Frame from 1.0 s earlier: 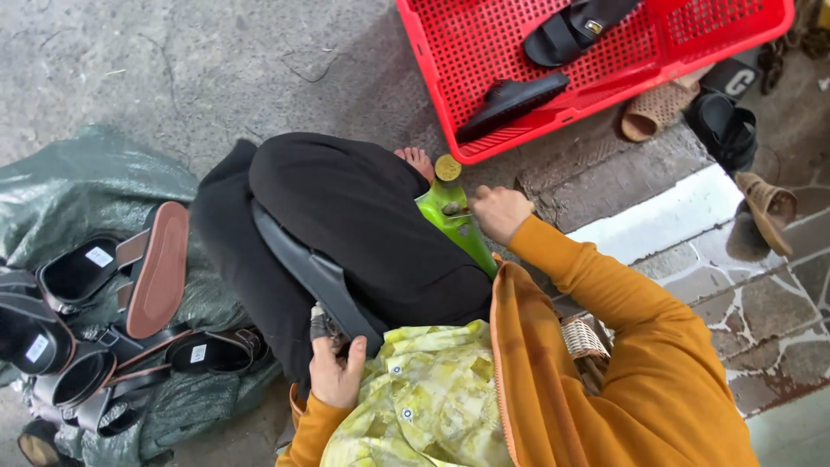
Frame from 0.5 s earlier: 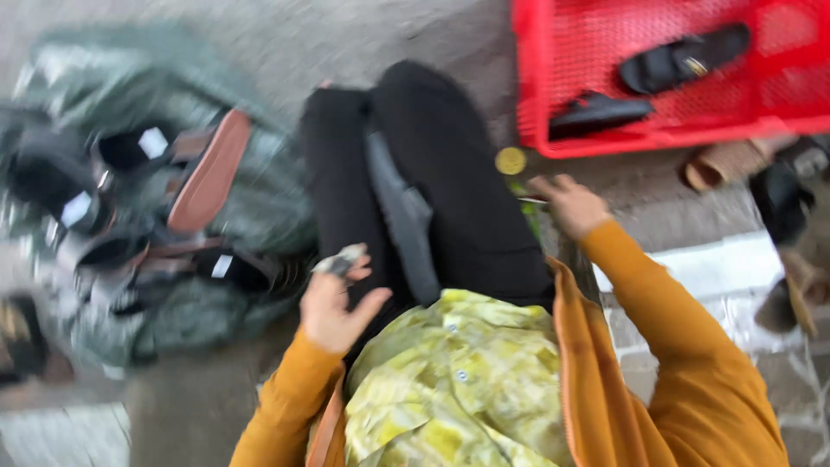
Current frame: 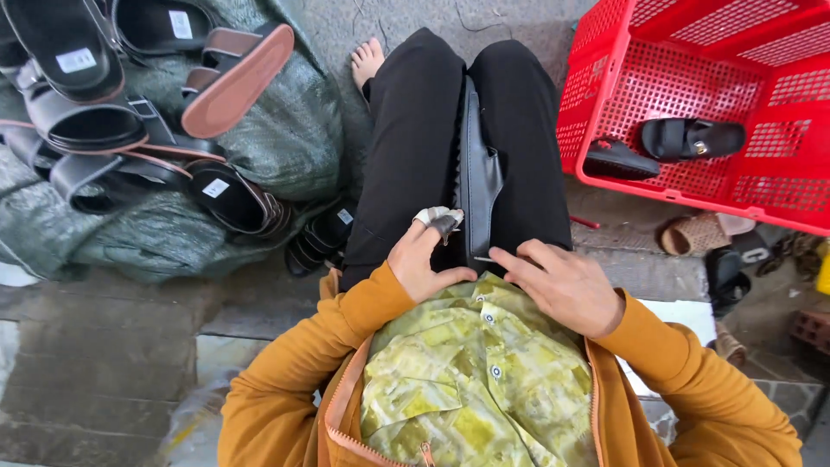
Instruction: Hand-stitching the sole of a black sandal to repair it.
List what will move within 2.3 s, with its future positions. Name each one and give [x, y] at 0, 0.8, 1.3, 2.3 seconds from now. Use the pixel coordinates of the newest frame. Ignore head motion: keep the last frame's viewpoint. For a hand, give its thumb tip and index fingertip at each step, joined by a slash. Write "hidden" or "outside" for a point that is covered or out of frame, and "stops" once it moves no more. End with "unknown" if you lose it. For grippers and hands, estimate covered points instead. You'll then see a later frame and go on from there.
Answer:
black slide sandal: [479, 179] [488, 181] [466, 191] [480, 181]
metal stitching awl: [488, 261] [471, 267] [458, 272] [472, 263]
left hand: [483, 279]/[461, 212] [486, 301]/[473, 236] [441, 224]/[441, 167] [433, 252]/[439, 237]
right hand: [512, 274]/[494, 254] [491, 289]/[481, 268] [468, 270]/[460, 245] [485, 277]/[490, 261]

